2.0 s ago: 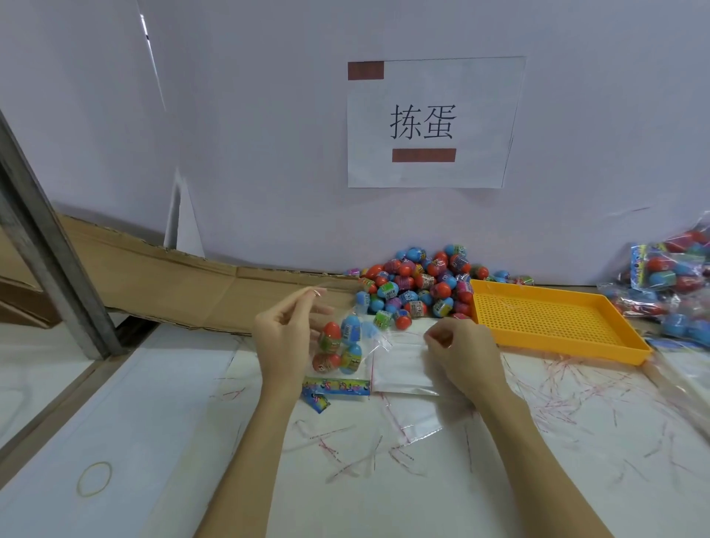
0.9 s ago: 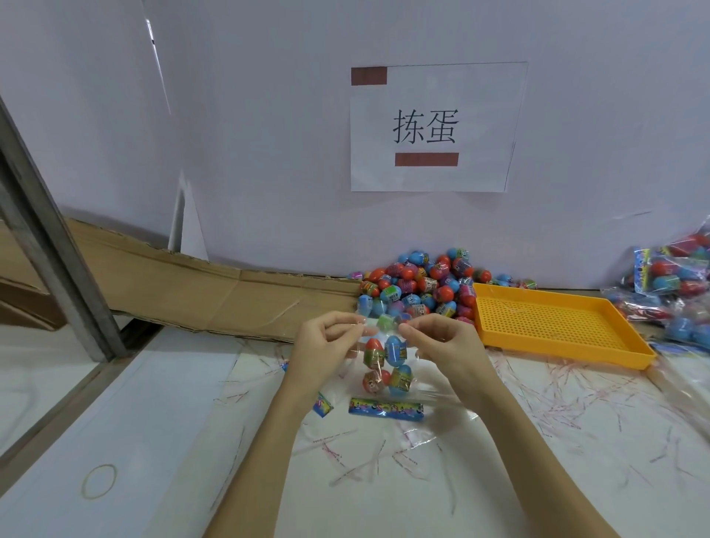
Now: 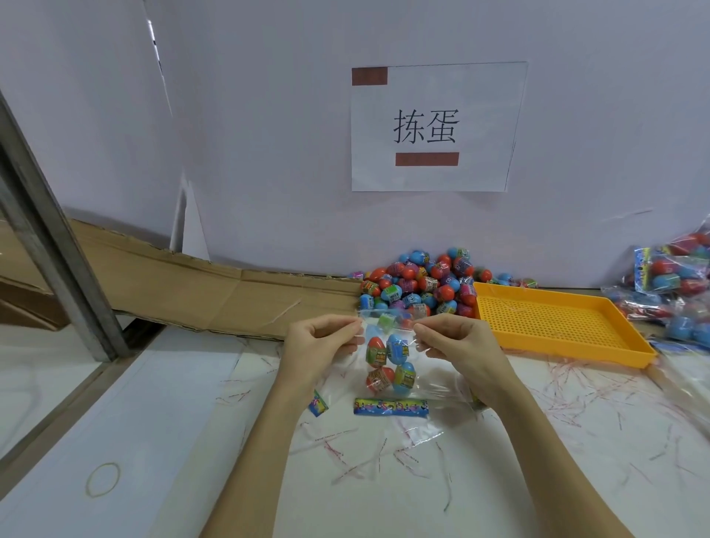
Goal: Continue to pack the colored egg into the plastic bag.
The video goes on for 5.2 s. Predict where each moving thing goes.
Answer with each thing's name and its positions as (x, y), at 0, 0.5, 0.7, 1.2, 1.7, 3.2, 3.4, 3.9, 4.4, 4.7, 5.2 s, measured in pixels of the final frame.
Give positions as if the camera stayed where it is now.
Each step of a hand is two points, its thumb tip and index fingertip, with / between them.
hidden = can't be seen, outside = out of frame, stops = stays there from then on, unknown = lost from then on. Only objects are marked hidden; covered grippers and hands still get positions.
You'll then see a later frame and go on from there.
clear plastic bag of four eggs: (390, 367) (386, 369) (383, 369) (385, 369) (390, 364) (390, 340) (383, 336) (386, 342) (388, 348) (364, 310) (378, 340)
left hand: (357, 326)/(359, 319) (355, 328)/(358, 318) (352, 329)/(356, 318) (337, 332)/(354, 323) (358, 334)/(359, 322) (368, 305)/(377, 319) (354, 303)/(362, 316) (357, 307)/(364, 310) (379, 317)/(382, 327) (345, 303)/(350, 312) (358, 303)/(359, 316)
right hand: (417, 325)/(411, 323) (418, 327)/(411, 317) (419, 332)/(410, 326) (423, 335)/(410, 330) (407, 329)/(410, 318) (415, 304)/(404, 313) (416, 305)/(417, 341) (408, 314)/(412, 333) (418, 298)/(409, 300) (400, 310)/(390, 310) (403, 311)/(391, 325)

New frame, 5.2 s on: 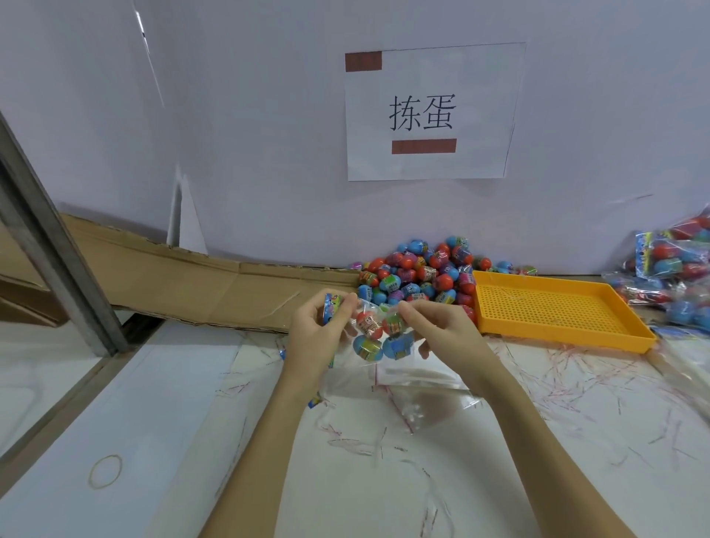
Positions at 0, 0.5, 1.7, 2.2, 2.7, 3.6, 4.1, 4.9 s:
clear plastic bag of four eggs: (375, 329) (380, 329) (360, 303) (363, 313) (367, 313) (680, 287) stops
clear plastic bag with blue header: (284, 354) (284, 354) (284, 354) (284, 354) (313, 343) (351, 329) (368, 335) (361, 356)
left hand: (355, 294)/(357, 306) (347, 294)/(354, 299) (339, 287)/(347, 286) (343, 289)/(350, 294) (336, 290)/(341, 298) (356, 332)/(336, 313) (379, 319)/(370, 322) (376, 318)/(365, 319)
right hand: (400, 300)/(388, 315) (407, 291)/(387, 299) (406, 295)/(401, 295) (388, 318)/(393, 326) (380, 325)/(374, 331) (487, 270)/(482, 270) (387, 320)/(387, 309) (386, 318)/(386, 312)

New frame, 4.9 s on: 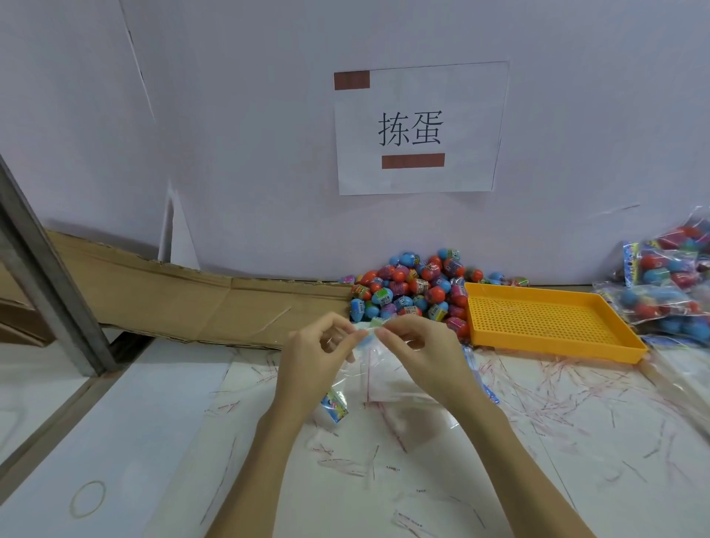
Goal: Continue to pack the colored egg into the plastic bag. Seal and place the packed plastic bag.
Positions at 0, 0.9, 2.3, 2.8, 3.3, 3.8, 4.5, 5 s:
clear plastic bag with blue header: (347, 375) (364, 325) (353, 360) (335, 336) (346, 349) (359, 351) (355, 349) (356, 363)
red egg with purple wrapper: hidden hidden (412, 314) (408, 315) (413, 317) (390, 298) (361, 329) (346, 346)
left hand: (366, 333)/(356, 334) (359, 338)/(324, 288) (359, 357)/(371, 332) (336, 331)/(324, 314) (354, 339)/(343, 323) (374, 347)/(361, 327) (369, 345)/(362, 309) (367, 349)/(367, 317)
right hand: (377, 333)/(377, 327) (391, 315)/(388, 319) (360, 357)/(345, 360) (385, 336)/(384, 321) (396, 315)/(412, 306) (389, 311)/(392, 282) (373, 333)/(361, 314) (363, 333)/(350, 330)

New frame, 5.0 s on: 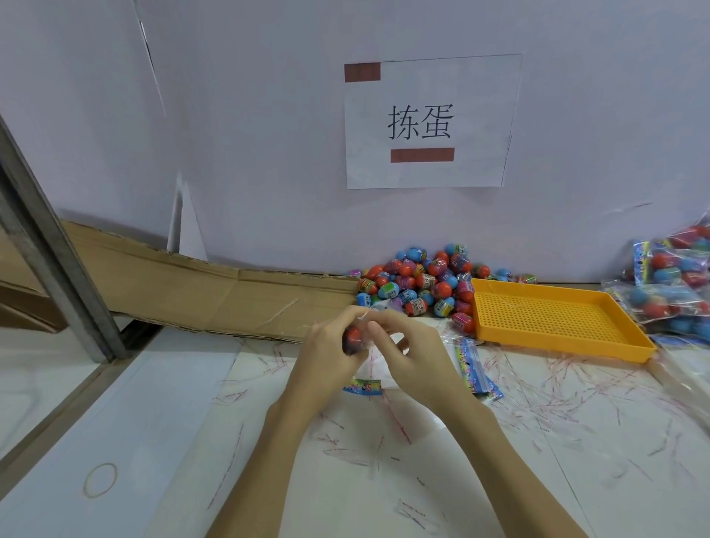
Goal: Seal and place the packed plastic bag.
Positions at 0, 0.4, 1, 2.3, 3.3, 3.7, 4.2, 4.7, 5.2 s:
clear plastic bag with blue header: (363, 355) (362, 351) (351, 327) (378, 337) (367, 339) (359, 347) (360, 323) stops
red egg with purple wrapper: (353, 338) (344, 335) (331, 329) (356, 342) (357, 344) (349, 357) (353, 333) stops
red toy egg: hidden hidden (442, 291) (426, 281) (384, 315) (366, 346) (368, 330) stops
left hand: (373, 342)/(373, 310) (364, 343)/(372, 307) (371, 325)/(351, 315) (381, 324)/(377, 315) (370, 315)/(365, 304) (364, 309)/(362, 314) (354, 309)/(367, 306) (356, 304)/(368, 309) (360, 301)/(359, 303)
right hand: (370, 326)/(357, 322) (350, 341)/(347, 343) (431, 309)/(428, 307) (407, 291)/(432, 270) (393, 319)/(383, 306) (367, 343)/(364, 332) (378, 319)/(368, 310) (373, 319)/(367, 322) (378, 324)/(362, 312)

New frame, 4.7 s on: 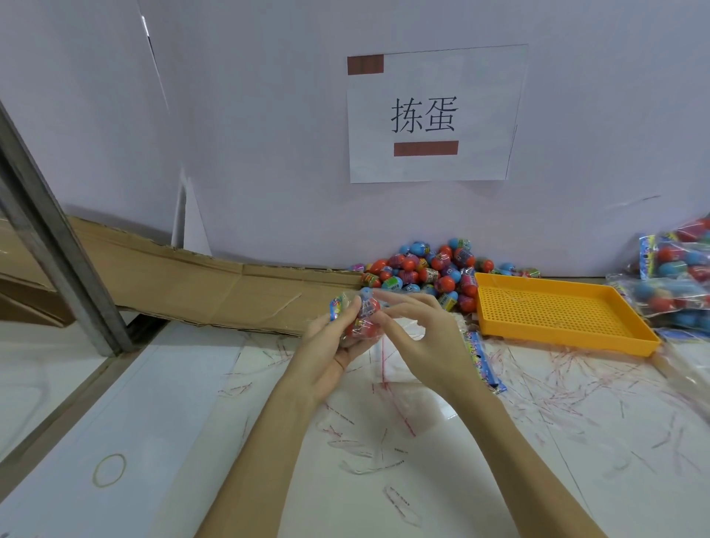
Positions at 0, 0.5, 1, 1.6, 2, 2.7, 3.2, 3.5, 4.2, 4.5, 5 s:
clear plastic bag with blue header: (359, 316) (359, 317) (382, 348) (342, 316) (345, 324) (358, 310) (357, 317) (357, 326) (342, 326) (344, 327) (366, 316)
red egg with purple wrapper: (355, 328) (357, 329) (372, 345) (329, 321) (330, 328) (345, 326) (343, 330) (345, 335) (349, 345) (351, 347) hidden
red toy egg: (369, 322) (369, 321) (392, 359) (346, 319) (349, 334) (357, 324) (357, 328) (356, 330) (355, 336) (359, 338) hidden
blue toy egg: hidden hidden hidden hidden hidden (386, 273) (364, 306) (349, 322) (327, 317) (331, 319) (351, 322)
red toy egg: hidden hidden hidden hidden hidden hidden hidden hidden (440, 287) (437, 289) (392, 276)
left hand: (360, 298)/(371, 302) (363, 294)/(362, 297) (379, 313)/(385, 297) (367, 317)/(341, 294) (369, 329)/(340, 300) (380, 325)/(353, 284) (377, 320)/(361, 296) (370, 321)/(359, 308) (360, 313)/(338, 313) (364, 312)/(339, 315) (386, 320)/(364, 304)
right hand: (376, 312)/(371, 316) (382, 317)/(366, 305) (380, 319)/(380, 324) (421, 290)/(413, 281) (400, 306)/(373, 269) (389, 279)/(397, 258) (368, 305)/(373, 291) (366, 313)/(358, 305) (441, 291)/(440, 281) (427, 283)/(435, 271) (396, 281)/(399, 264)

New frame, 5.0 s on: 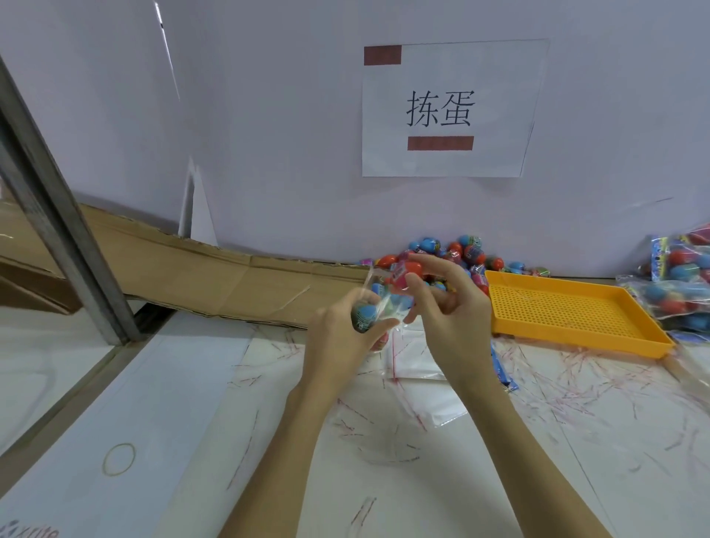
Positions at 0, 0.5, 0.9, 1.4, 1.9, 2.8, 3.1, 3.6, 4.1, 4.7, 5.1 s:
clear plastic bag with blue header: (379, 311) (378, 313) (378, 317) (376, 317) (363, 326) (356, 331) (371, 345) (389, 351) (378, 355) (389, 366) (392, 366)
red egg with purple wrapper: hidden hidden hidden hidden (361, 342) (349, 346) (359, 361) (378, 363) (367, 367) (380, 377) (382, 377)
red toy egg: hidden hidden hidden hidden (384, 335) (370, 335) (384, 360) (402, 361) (392, 370) (405, 383) (407, 384)
blue toy egg: (364, 316) (366, 317) (369, 316) (365, 316) (348, 307) (337, 326) (362, 331) (375, 332) (370, 335) (384, 346) (387, 346)
red toy egg: (408, 271) (394, 291) (392, 302) (384, 311) (374, 315) (355, 318) (378, 334) (396, 336) (389, 342) (401, 357) (404, 357)
left hand: (401, 315)/(377, 299) (404, 319)/(380, 286) (404, 317)/(385, 291) (400, 313)/(387, 294) (382, 294)/(371, 286) (358, 292)/(351, 297) (380, 291)/(377, 295) (377, 294)/(368, 292) (371, 299)/(371, 305) (376, 300)/(386, 309) (388, 316)/(393, 311)
right hand: (413, 276)/(416, 259) (393, 298)/(393, 275) (391, 302)/(399, 298) (391, 303)/(387, 300) (403, 285)/(414, 265) (383, 331)/(377, 327) (393, 309)/(381, 313) (413, 311)/(401, 320) (404, 305)/(398, 304) (387, 308)/(391, 304) (396, 308)/(397, 309)

